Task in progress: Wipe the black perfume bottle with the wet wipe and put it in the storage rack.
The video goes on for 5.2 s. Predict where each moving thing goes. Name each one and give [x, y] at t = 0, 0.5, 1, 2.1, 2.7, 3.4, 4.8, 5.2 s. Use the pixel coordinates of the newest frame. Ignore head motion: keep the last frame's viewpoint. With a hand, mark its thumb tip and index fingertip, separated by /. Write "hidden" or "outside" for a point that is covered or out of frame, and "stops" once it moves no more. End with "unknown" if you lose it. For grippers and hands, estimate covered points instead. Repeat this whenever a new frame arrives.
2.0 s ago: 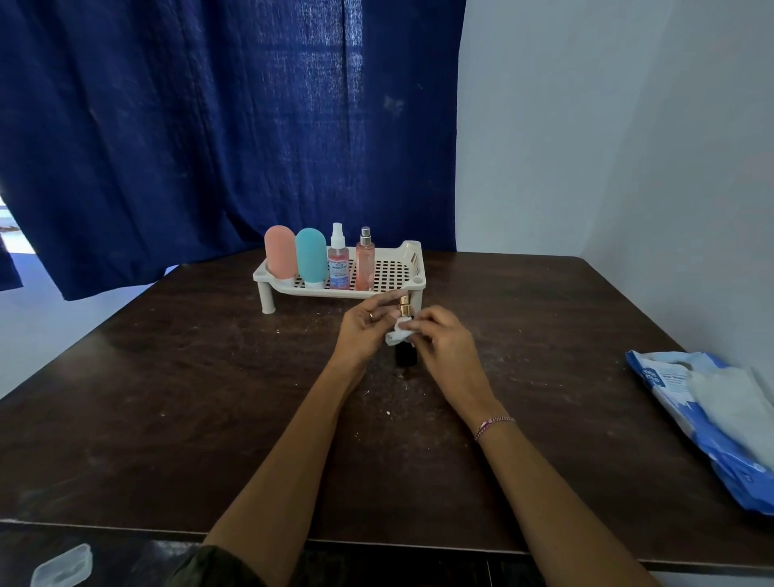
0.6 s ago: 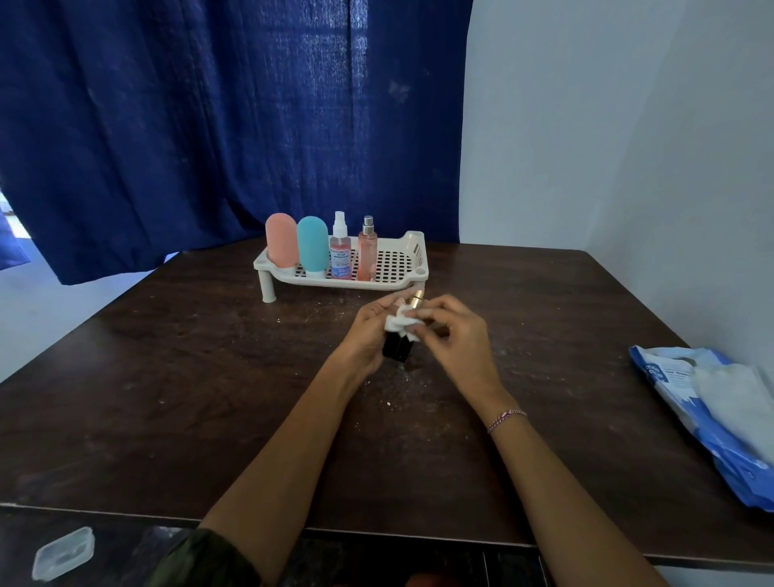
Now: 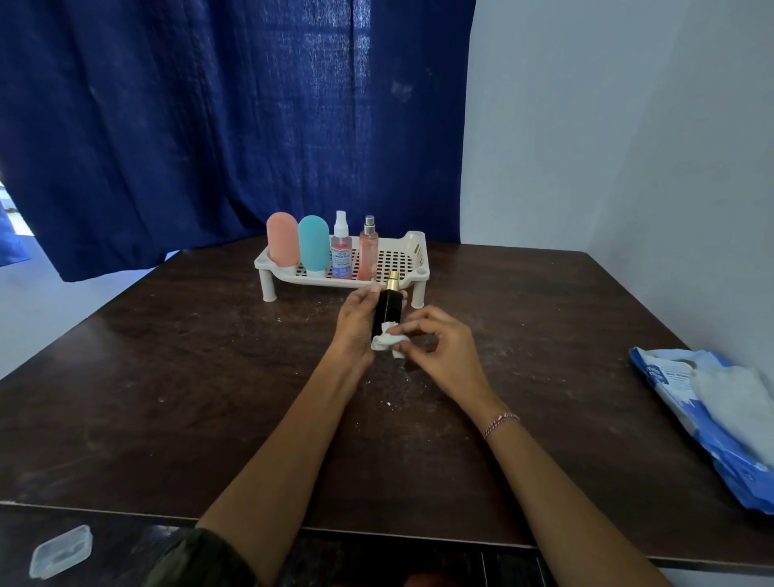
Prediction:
black perfume bottle: [388, 307] [398, 306] [406, 323] [397, 319] [412, 326] [411, 329] [388, 312] [397, 323]
white wet wipe: [388, 341] [395, 334] [411, 317] [403, 322] [432, 302] [425, 303] [384, 337] [403, 318]
left hand: [379, 287]/[389, 281] [394, 288]/[405, 295] [399, 296]/[421, 301] [396, 293]/[419, 302] [419, 299]/[432, 320] [410, 299]/[419, 316] [378, 289]/[397, 294] [396, 292]/[417, 301]
right hand: [395, 344]/[390, 326] [399, 335]/[396, 318] [419, 318]/[415, 301] [411, 322]/[408, 304] [433, 306]/[440, 291] [429, 310]/[435, 294] [395, 339]/[384, 326] [408, 318]/[407, 310]

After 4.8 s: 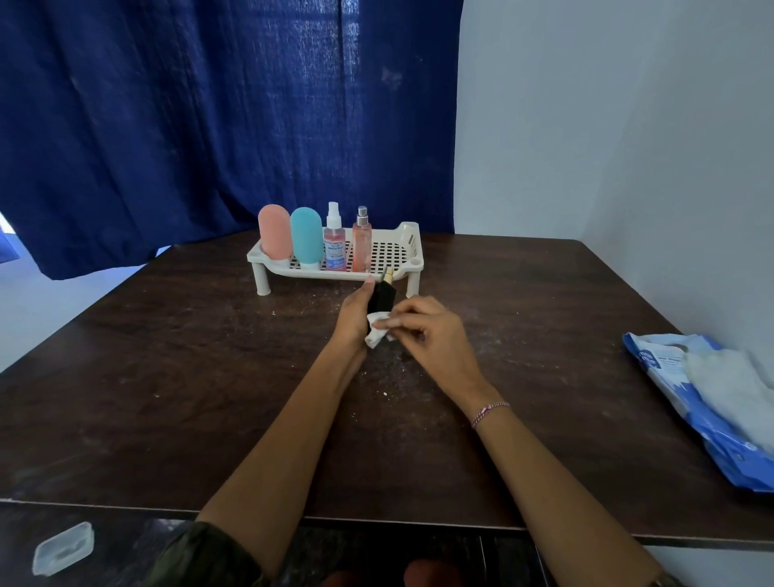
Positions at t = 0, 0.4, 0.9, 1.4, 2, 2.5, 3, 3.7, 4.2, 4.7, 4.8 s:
black perfume bottle: [382, 303] [392, 314] [402, 320] [383, 305] [390, 305] [408, 315] [390, 302] [416, 312] [421, 312] [417, 299] [415, 299]
white wet wipe: [379, 328] [398, 308] [416, 295] [393, 313] [384, 327] [432, 296] [403, 306] [434, 291] [425, 297] [434, 297] [428, 292]
left hand: [372, 280]/[391, 285] [390, 283]/[412, 292] [403, 288]/[419, 307] [391, 277]/[396, 286] [385, 285]/[401, 290] [407, 287]/[428, 292] [387, 279]/[412, 278] [417, 293]/[431, 307] [428, 316]/[421, 303] [422, 289]/[422, 285] [420, 289]/[421, 277]
right hand: [390, 330]/[378, 317] [403, 308]/[401, 301] [414, 303]/[417, 288] [386, 324]/[398, 297] [388, 331]/[392, 315] [426, 298]/[434, 286] [401, 313]/[407, 298] [434, 291]/[439, 276] [434, 297]/[429, 291] [438, 291]/[432, 279] [429, 295]/[430, 278]

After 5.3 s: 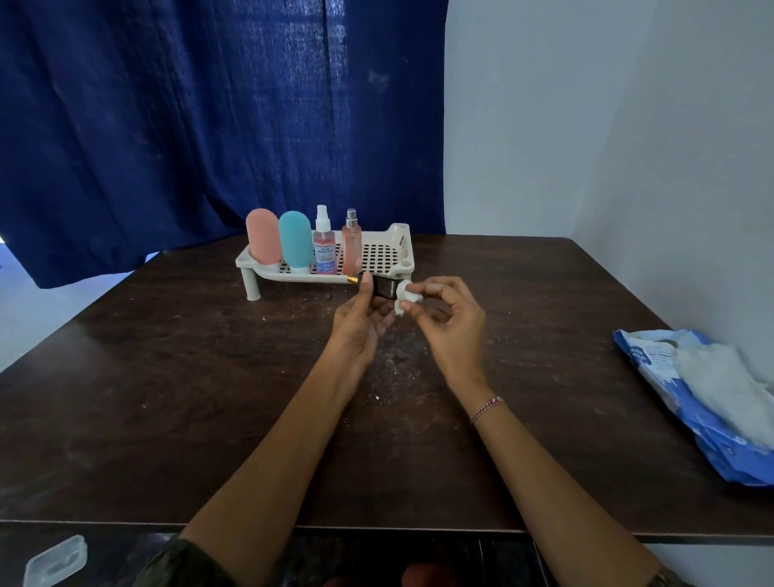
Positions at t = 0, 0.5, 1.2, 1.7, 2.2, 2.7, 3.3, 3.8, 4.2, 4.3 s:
black perfume bottle: [382, 286] [392, 287] [399, 306] [360, 287] [368, 287] [371, 289] [372, 289] [373, 288] [380, 289] [386, 290]
white wet wipe: [406, 297] [413, 284] [411, 297] [394, 326] [406, 347] [408, 339] [405, 331] [404, 344] stops
left hand: [372, 276]/[387, 282] [375, 274]/[395, 273] [387, 284]/[411, 283] [347, 270]/[348, 263] [361, 271]/[368, 270] [363, 273]/[366, 271] [365, 274]/[370, 274] [364, 274]/[370, 273] [373, 276]/[374, 276] [378, 279]/[376, 276]
right hand: [404, 304]/[411, 288] [419, 295]/[421, 279] [407, 302]/[409, 291] [392, 322]/[389, 320] [385, 350]/[412, 345] [388, 349]/[405, 340] [397, 342]/[400, 329] [383, 349]/[394, 327] [388, 322]/[391, 299] [390, 321]/[391, 296]

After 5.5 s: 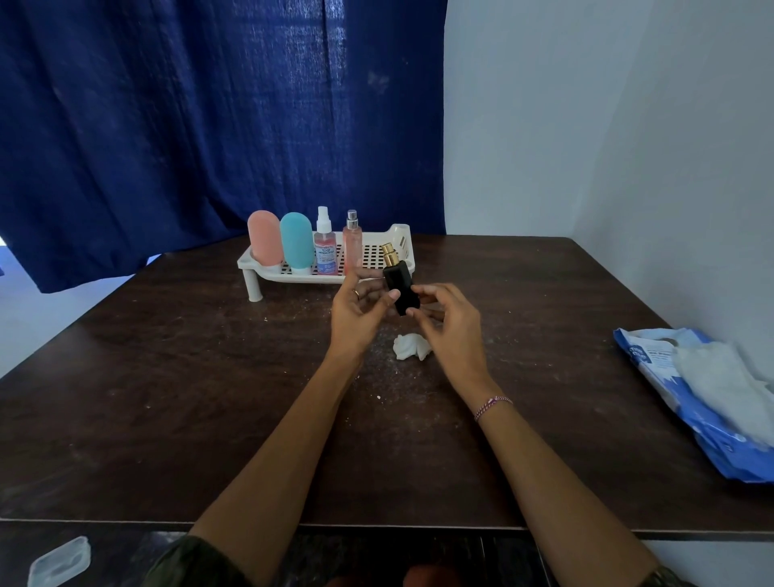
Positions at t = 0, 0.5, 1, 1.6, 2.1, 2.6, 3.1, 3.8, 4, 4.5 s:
black perfume bottle: [400, 283] [402, 283] [403, 276] [387, 246] [384, 241] [381, 245] [379, 251] stops
left hand: [396, 292]/[383, 277] [395, 293]/[386, 277] [396, 295]/[392, 269] [378, 267]/[372, 239] [379, 262]/[372, 237] [375, 267]/[370, 241] [373, 273]/[367, 249] stops
right hand: [411, 311]/[413, 287] [418, 308]/[417, 286] [420, 304]/[420, 279] [399, 269]/[400, 250] [398, 261]/[397, 244] [399, 268]/[391, 249] [389, 270]/[387, 260] stops

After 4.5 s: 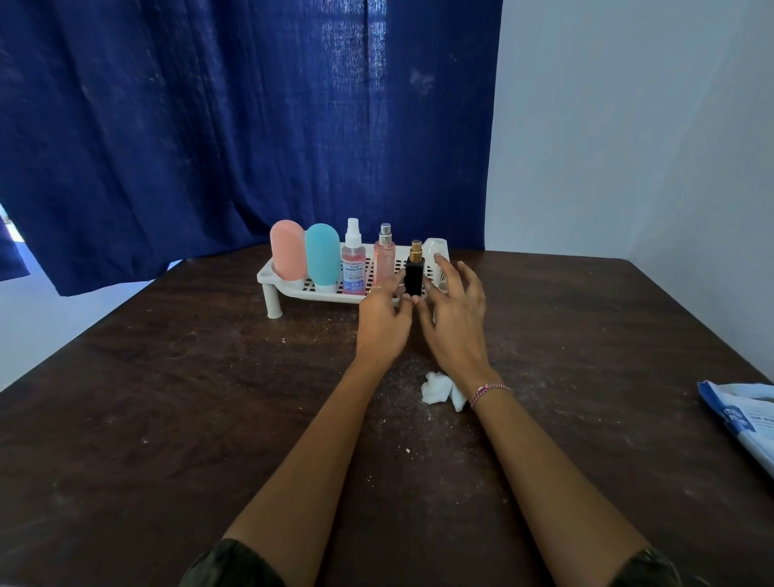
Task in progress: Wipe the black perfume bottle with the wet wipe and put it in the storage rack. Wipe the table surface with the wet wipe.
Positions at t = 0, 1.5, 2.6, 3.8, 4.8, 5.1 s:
white wet wipe: [441, 390] [441, 390] [450, 374] [445, 361] [454, 363] [454, 375]
left hand: [406, 295]/[402, 268] [414, 304]/[419, 269] [440, 370]/[440, 341] [432, 371]/[417, 323] [431, 370]/[416, 367] [431, 372]/[422, 349]
right hand: [421, 298]/[426, 281] [455, 307]/[453, 292] [475, 381]/[479, 345] [487, 363]/[470, 361] [497, 362]/[494, 364] [495, 360]/[508, 352]

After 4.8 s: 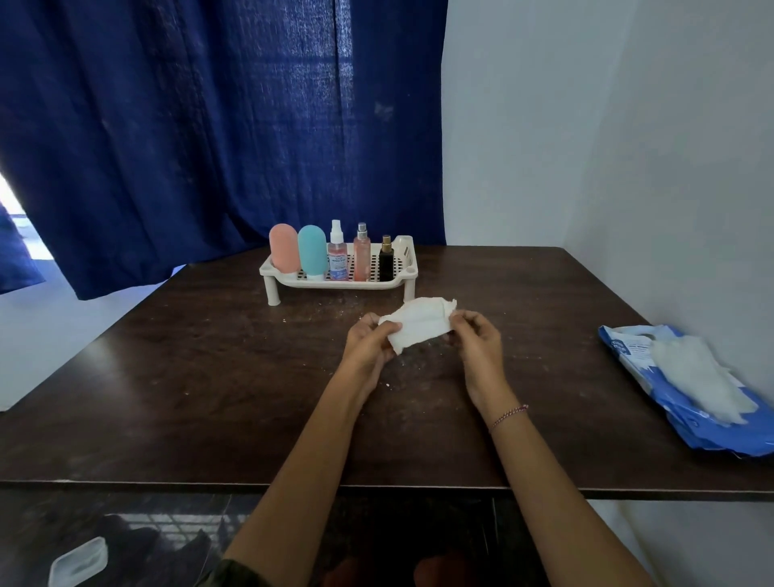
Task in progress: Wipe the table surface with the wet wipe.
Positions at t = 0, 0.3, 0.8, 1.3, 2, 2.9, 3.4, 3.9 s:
white wet wipe: [418, 322] [420, 332] [425, 334] [404, 327] [405, 328] [553, 355] [621, 376] [609, 371]
left hand: [401, 327]/[390, 324] [402, 329]/[395, 314] [401, 328]/[409, 312] [393, 322]/[409, 312] [400, 323]/[400, 305] [546, 367]/[534, 324] [610, 388]/[609, 360] [612, 390]/[599, 358]
right hand: [449, 317]/[446, 318] [446, 315]/[456, 310] [470, 327]/[468, 310] [409, 339]/[397, 310] [416, 333]/[427, 332] [577, 364]/[565, 351] [651, 372]/[626, 345] [623, 385]/[607, 358]

